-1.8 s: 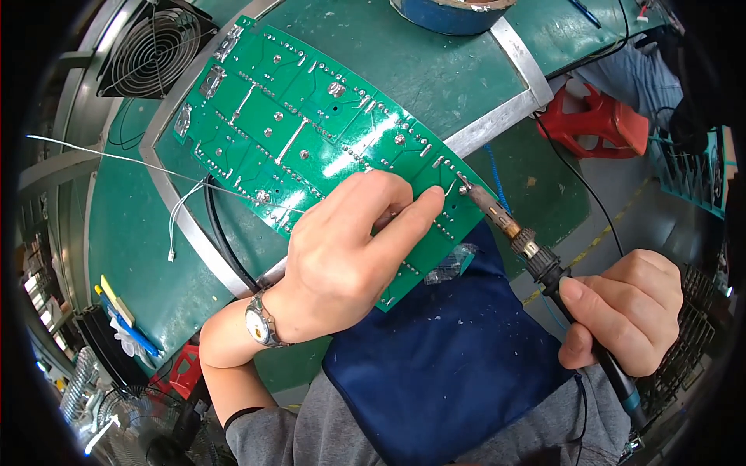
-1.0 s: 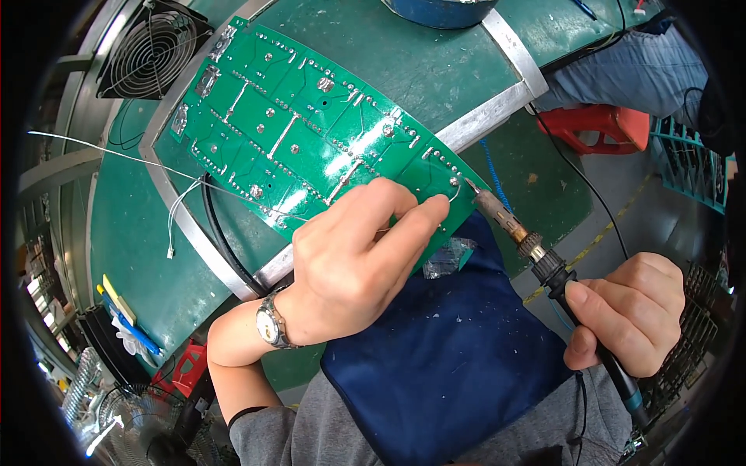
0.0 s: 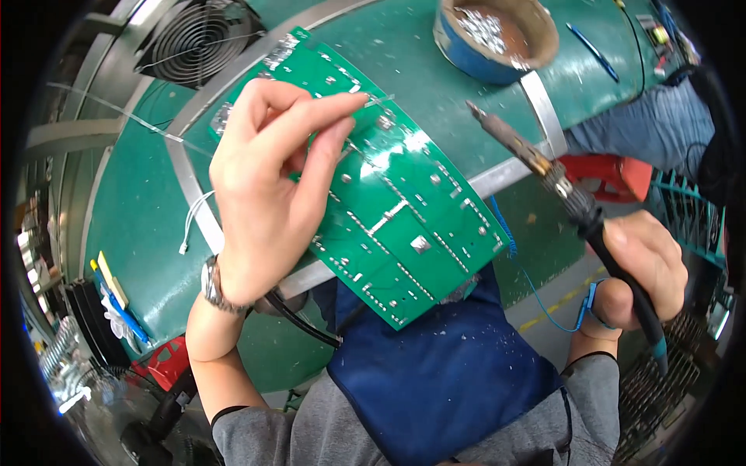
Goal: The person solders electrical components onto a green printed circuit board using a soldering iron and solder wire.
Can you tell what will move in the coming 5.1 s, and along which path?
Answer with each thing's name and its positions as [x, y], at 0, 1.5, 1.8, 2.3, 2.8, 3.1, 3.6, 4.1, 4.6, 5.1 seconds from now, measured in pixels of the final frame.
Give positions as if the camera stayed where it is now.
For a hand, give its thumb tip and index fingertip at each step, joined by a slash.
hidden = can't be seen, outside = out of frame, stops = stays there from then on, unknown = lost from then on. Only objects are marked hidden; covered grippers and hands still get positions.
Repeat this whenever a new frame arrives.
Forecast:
soldering iron: [582, 210] [442, 87] [432, 94] [461, 98] [452, 111] [440, 115] [475, 134] [464, 146] [488, 168] [509, 179]
solder wire: [192, 147] [170, 150] [176, 144] [179, 145] [186, 140] [189, 141] [194, 146] [203, 144] [211, 147] [207, 149]
left hand: [340, 130]/[357, 102] [303, 113]/[297, 96] [314, 120]/[317, 91] [314, 120]/[315, 96] [325, 126]/[329, 96] [331, 129]/[338, 99] [335, 143]/[343, 113] [345, 150]/[356, 119] [359, 160]/[372, 129] [352, 163]/[368, 129]
right hand: [580, 307]/[609, 232] [482, 107]/[471, 74] [469, 122]/[452, 82] [499, 120]/[498, 88] [493, 139]/[482, 100] [479, 149]/[464, 104] [512, 169]/[512, 123] [501, 185]/[494, 142] [518, 211]/[519, 170] [539, 224]/[540, 182]

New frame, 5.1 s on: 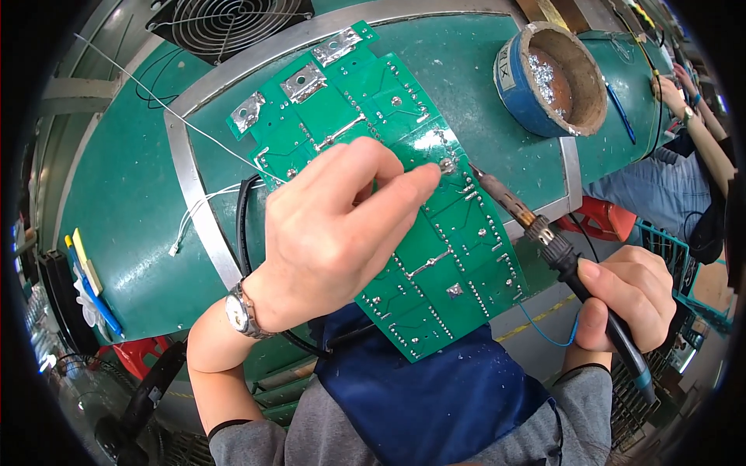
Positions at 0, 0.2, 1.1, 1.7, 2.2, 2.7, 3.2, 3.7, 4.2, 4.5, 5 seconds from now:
soldering iron: [559, 253] [561, 267] [543, 278] [609, 175] [576, 274] [581, 251] [576, 239] [593, 254] [573, 276] [553, 286] [567, 305]
solder wire: [227, 148] [241, 152] [242, 151] [242, 156] [245, 159] [248, 161] [253, 161] [253, 166] [259, 170] [262, 166] [259, 195]
left hand: [398, 195]/[432, 169] [408, 211]/[442, 190] [410, 211]/[438, 195] [407, 215]/[441, 199] [409, 217]/[443, 203] [407, 217]/[445, 200] [408, 215]/[448, 200] [410, 235]/[441, 209] [412, 230]/[453, 213] [412, 231]/[457, 213] [429, 281]/[469, 270]
right hand: [575, 296]/[585, 264] [575, 309]/[586, 278] [547, 322]/[561, 292] [626, 202]/[631, 182] [590, 320]/[602, 282] [597, 304]/[608, 256] [602, 298]/[604, 252] [609, 308]/[617, 261] [591, 322]/[598, 283] [559, 332]/[571, 300] [571, 351]/[584, 321]

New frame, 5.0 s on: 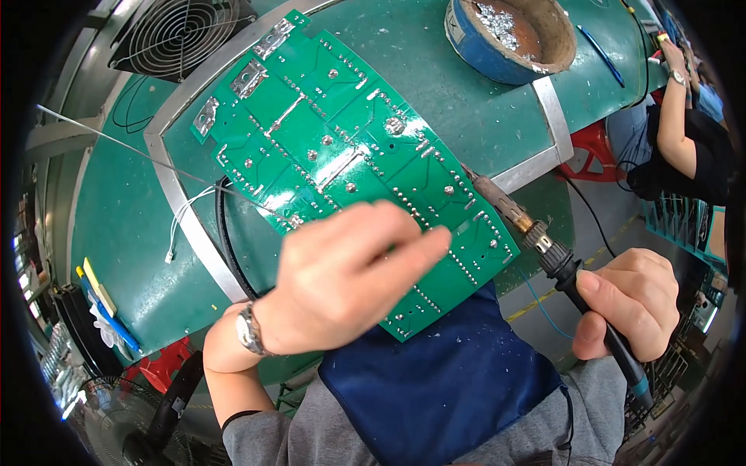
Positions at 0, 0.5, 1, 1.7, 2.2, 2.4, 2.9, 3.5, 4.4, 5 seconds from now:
soldering iron: [558, 262] [543, 268] [558, 283] [544, 286] [569, 302] [560, 301] [558, 303] [566, 319] [568, 326] [576, 321]
solder wire: [218, 188] [223, 183] [222, 201] [239, 189] [257, 241] [258, 227] [257, 237] [271, 242] [281, 253] [304, 245]
left hand: [403, 252]/[439, 233] [404, 220]/[436, 195] [404, 232]/[439, 212] [422, 228]/[458, 209] [443, 275]/[471, 259] [444, 247]/[467, 233] [438, 274]/[468, 259] [452, 261]/[476, 252] [451, 278]/[476, 264] [461, 271]/[492, 257]
right hand: [571, 317]/[582, 279] [553, 318]/[564, 286] [565, 334]/[580, 300] [550, 331]/[563, 302] [574, 342]/[587, 314] [568, 341]/[577, 312] [563, 347]/[575, 318] [570, 357]/[579, 331] [575, 367]/[584, 335] unknown

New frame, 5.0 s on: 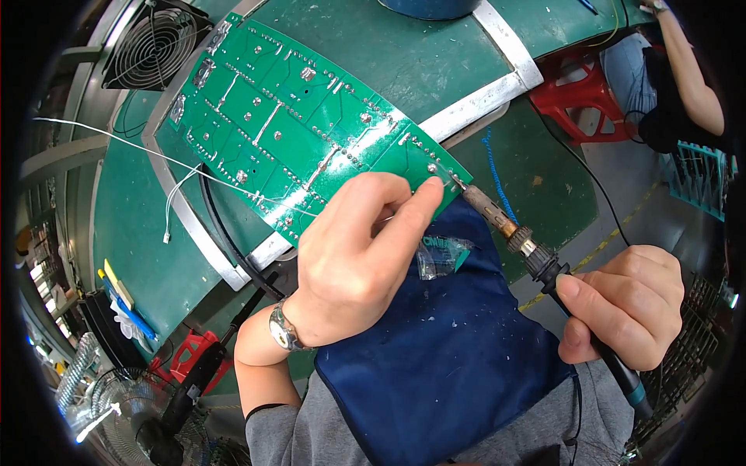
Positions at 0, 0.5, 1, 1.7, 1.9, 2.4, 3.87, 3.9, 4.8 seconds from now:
soldering iron: [558, 260] [566, 253] [552, 23] [594, 108] [589, 77] [562, 35] outside [521, 3] [537, 14]
solder wire: [233, 189] [217, 196] [203, 195] [182, 224] [175, 236] [182, 253] [169, 223] [167, 221] [140, 196]
left hand: [411, 213]/[435, 188] [395, 220]/[416, 193] [377, 232]/[398, 201] [355, 257]/[370, 236] [339, 260]/[349, 242] [327, 262]/[325, 248] [301, 234]/[289, 211] [299, 231]/[288, 210] [255, 194]/[243, 173]

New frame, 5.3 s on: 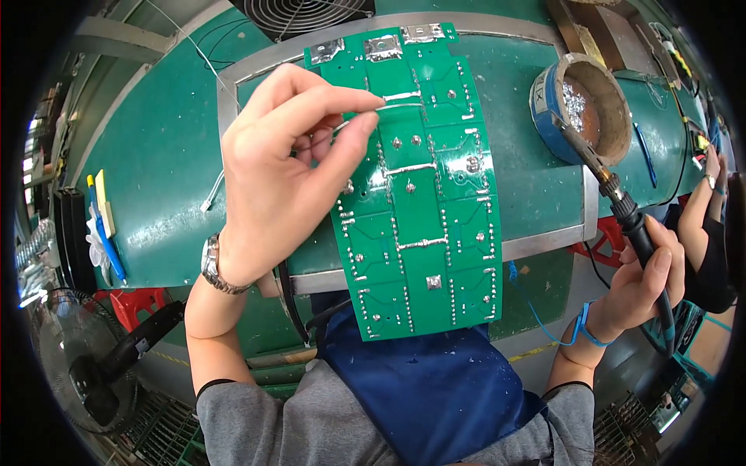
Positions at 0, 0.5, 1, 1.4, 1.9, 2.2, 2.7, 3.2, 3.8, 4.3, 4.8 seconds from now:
soldering iron: [627, 213] [626, 197] [631, 215] [627, 219] [621, 210] [621, 210] [625, 221] [631, 227] [632, 223] [593, 307] [500, 350]
solder wire: [224, 85] [224, 89] [225, 90] [191, 92] [189, 102] [191, 108] [185, 109] [189, 114] [218, 211] [240, 266] [243, 276]
left hand: [359, 125]/[369, 106] [338, 118]/[346, 97] [333, 115]/[341, 93] [297, 86]/[299, 68] [299, 95]/[298, 85] [301, 98]/[299, 89] [305, 94]/[301, 83] [302, 88]/[296, 84] [325, 248]/[329, 235] [355, 314]/[358, 304] [359, 323]/[361, 315]
right hand: [665, 254]/[650, 215] [653, 238]/[648, 212] [659, 251]/[647, 223] [659, 258]/[645, 226] [655, 251]/[641, 220] [656, 251]/[641, 221] [659, 262]/[645, 229] [660, 269]/[649, 237] [657, 269]/[650, 235] [631, 349]/[618, 304] [550, 377]/[538, 342]

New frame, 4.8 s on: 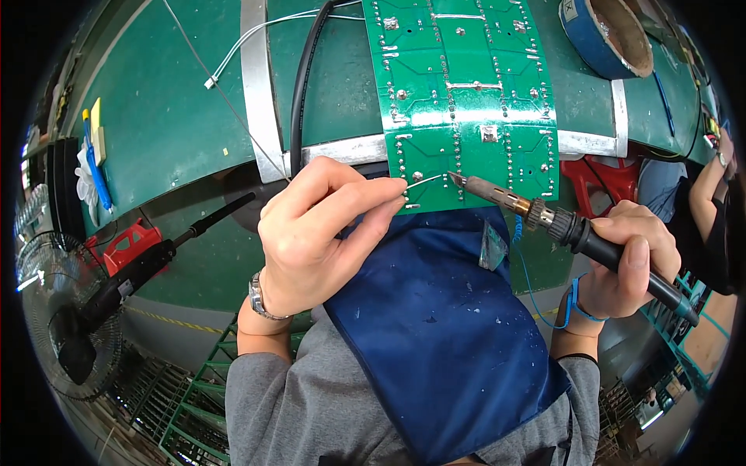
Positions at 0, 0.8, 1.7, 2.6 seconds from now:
soldering iron: [569, 228] [627, 215] [647, 146] [612, 132]
left hand: [386, 204]/[393, 182] [372, 187]/[376, 165] [258, 27]/[258, 10] outside
right hand: [636, 248]/[606, 222] [689, 246]/[661, 206] [667, 224]/[651, 157] [544, 196]/[602, 154]

